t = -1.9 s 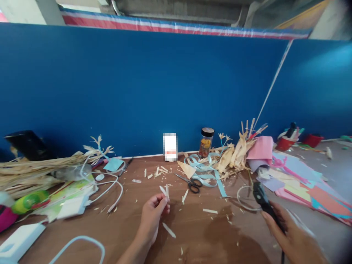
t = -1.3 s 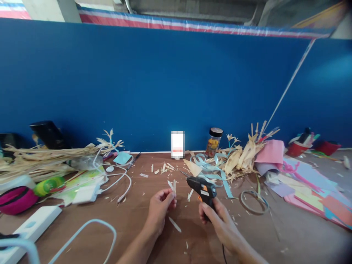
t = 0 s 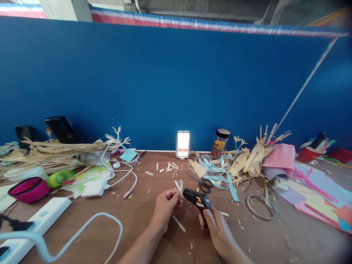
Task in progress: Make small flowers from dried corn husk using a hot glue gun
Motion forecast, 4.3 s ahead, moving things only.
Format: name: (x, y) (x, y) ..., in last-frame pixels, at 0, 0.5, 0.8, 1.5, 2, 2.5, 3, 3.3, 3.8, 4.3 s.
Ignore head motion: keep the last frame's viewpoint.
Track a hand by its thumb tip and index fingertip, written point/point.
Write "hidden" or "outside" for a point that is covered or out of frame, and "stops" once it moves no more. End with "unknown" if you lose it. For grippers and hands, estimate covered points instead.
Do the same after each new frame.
black hot glue gun: (200, 201) (199, 201) (200, 201) (200, 200) (200, 202) (200, 201) (200, 201) (206, 200) (267, 212) (271, 220)
right hand: (204, 209)/(201, 220) (204, 209)/(199, 219) (204, 208)/(198, 218) (204, 208)/(199, 218) (203, 209)/(200, 221) (204, 209)/(200, 221) (204, 209)/(200, 221) (209, 210)/(205, 219) (268, 222)/(273, 216) (219, 209)/(213, 206)

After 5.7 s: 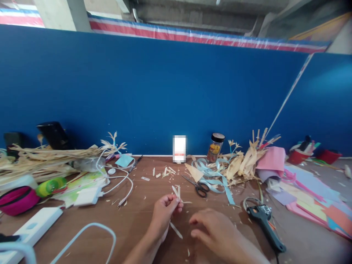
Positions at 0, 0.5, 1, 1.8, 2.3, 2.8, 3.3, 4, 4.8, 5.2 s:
small corn husk flower: (177, 193) (177, 194) (180, 195) (182, 198) stops
left hand: (180, 198)/(179, 199) (180, 198)/(179, 200) (183, 200)/(181, 202) (184, 202)/(183, 203) (184, 202)/(184, 203) (184, 202)/(184, 204) (184, 201)/(184, 204) (184, 202)/(184, 205) (184, 201)/(182, 206) (186, 204)/(185, 203)
right hand: (196, 230)/(193, 229) (184, 203)/(182, 205) (186, 201)/(184, 204) (186, 200)/(187, 204) (186, 200)/(186, 203) (186, 200)/(185, 204) (186, 201)/(185, 204) (186, 202)/(185, 203) (187, 202)/(186, 206) (188, 200)/(187, 203)

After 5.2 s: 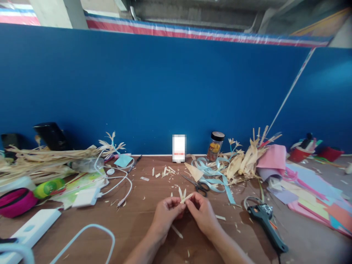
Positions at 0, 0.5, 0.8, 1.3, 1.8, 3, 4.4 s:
small corn husk flower: (183, 197) (182, 199) (183, 196) (183, 196) (183, 198) (192, 190) (187, 190)
narrow corn husk petal: (189, 197) (188, 198) (188, 194) (188, 195) (189, 196) (196, 187) (192, 188)
left hand: (185, 204)/(185, 203) (183, 201)/(183, 206) (184, 202)/(185, 203) (183, 201)/(183, 203) (184, 203)/(183, 206) (191, 193)/(190, 194) (187, 195)/(188, 197)
right hand: (188, 200)/(186, 204) (187, 201)/(186, 205) (188, 200)/(187, 204) (187, 200)/(185, 205) (187, 201)/(187, 207) (194, 193)/(192, 196) (190, 197)/(187, 195)

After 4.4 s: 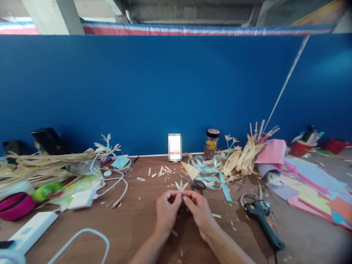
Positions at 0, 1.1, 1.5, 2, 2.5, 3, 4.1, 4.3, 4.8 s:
narrow corn husk petal: (185, 186) (188, 188) (188, 188) (183, 186) (181, 185) (181, 183) (178, 183) (178, 183) hidden

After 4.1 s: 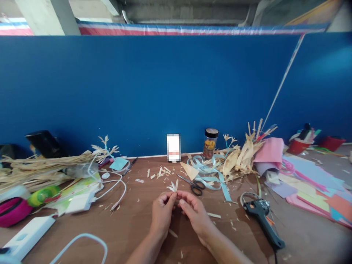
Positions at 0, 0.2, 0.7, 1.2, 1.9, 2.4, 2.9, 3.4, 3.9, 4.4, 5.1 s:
small corn husk flower: (174, 188) (174, 188) (181, 190) stops
left hand: (176, 194)/(179, 196) (177, 194)/(179, 196) (182, 197)/(184, 199) (183, 199)/(182, 205) (184, 198)/(187, 204) (184, 198)/(188, 199) stops
right hand: (180, 200)/(176, 193) (181, 198)/(177, 194) (185, 194)/(182, 192) stops

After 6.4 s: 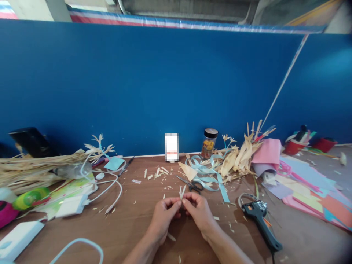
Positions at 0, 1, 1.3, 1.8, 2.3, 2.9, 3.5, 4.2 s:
left hand: (182, 201)/(185, 200) (181, 200)/(183, 203) (181, 201)/(181, 206) (182, 201)/(183, 205) (181, 200)/(181, 207) (181, 200)/(181, 206) (181, 201)/(180, 207) (182, 201)/(184, 205)

